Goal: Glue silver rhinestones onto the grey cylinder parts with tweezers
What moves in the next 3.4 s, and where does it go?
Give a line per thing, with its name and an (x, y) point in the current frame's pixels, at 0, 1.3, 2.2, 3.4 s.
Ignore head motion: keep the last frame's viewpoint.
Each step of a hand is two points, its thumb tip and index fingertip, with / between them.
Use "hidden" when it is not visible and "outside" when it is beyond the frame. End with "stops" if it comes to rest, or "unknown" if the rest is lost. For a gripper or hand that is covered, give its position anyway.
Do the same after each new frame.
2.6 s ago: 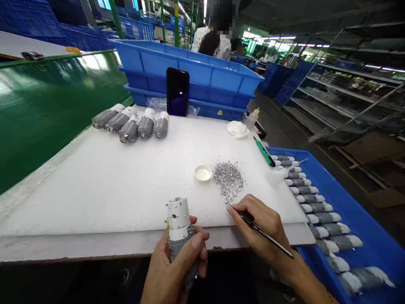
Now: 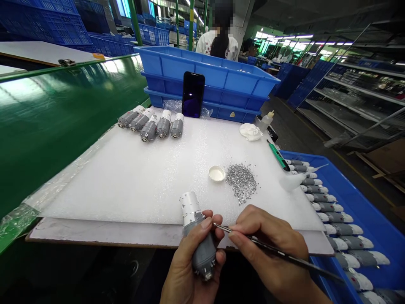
grey and white cylinder part: (197, 236) (191, 237) (200, 231) (204, 245)
metal tweezers: (277, 252) (257, 159) (288, 222) (286, 208)
left hand: (209, 223)/(205, 216) (188, 218)/(208, 214) (217, 219)/(214, 210) (211, 228)/(224, 231)
right hand: (233, 232)/(236, 243) (224, 172)/(239, 179) (235, 227)/(252, 241) (235, 202)/(252, 223)

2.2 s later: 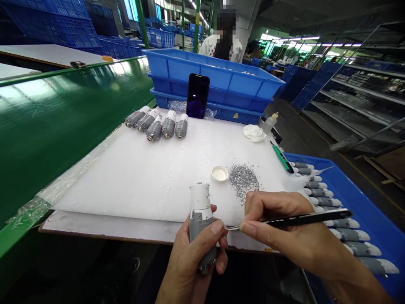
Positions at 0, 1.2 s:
grey and white cylinder part: (202, 228) (207, 242)
metal tweezers: (290, 220) (289, 207)
left hand: (220, 217)/(216, 208) (213, 224)/(226, 229)
right hand: (238, 224)/(254, 238) (238, 200)/(254, 221)

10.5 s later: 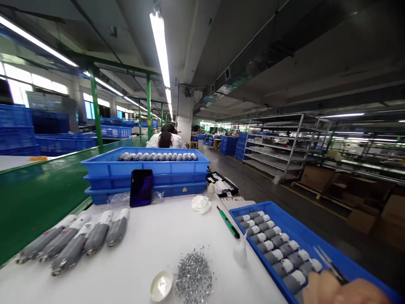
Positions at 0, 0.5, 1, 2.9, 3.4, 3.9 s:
metal tweezers: hidden outside (259, 266) (237, 210) (258, 219) (285, 242)
white needle-tip glue bottle: (240, 253) (240, 253) hidden (227, 211) (241, 212) (260, 227)

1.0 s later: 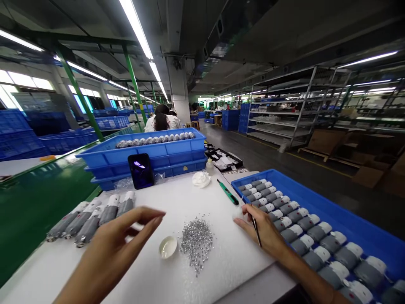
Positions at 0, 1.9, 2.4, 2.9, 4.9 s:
metal tweezers: (254, 225) (235, 180) (255, 186) (279, 203) (266, 222)
white needle-tip glue bottle: hidden (226, 182) (239, 181) (255, 193) hidden
right hand: (238, 219)/(243, 219) (227, 188)/(229, 183) (237, 186)/(246, 184) (256, 192)/(255, 201) (238, 207)/(245, 221)

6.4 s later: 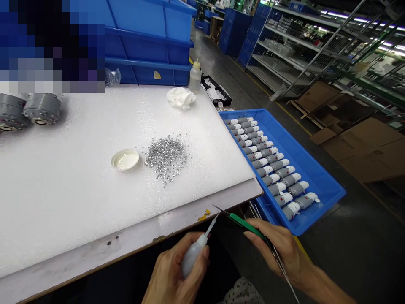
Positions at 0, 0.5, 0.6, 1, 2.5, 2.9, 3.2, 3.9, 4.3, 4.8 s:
right hand: (250, 233)/(242, 233) (251, 235)/(243, 235) (251, 235)/(242, 233) (253, 234)/(242, 224) (254, 235)/(244, 227) (255, 236)/(248, 233) (252, 237)/(244, 234) (251, 237)/(243, 235) (251, 237)/(242, 234) (250, 236)/(241, 232)

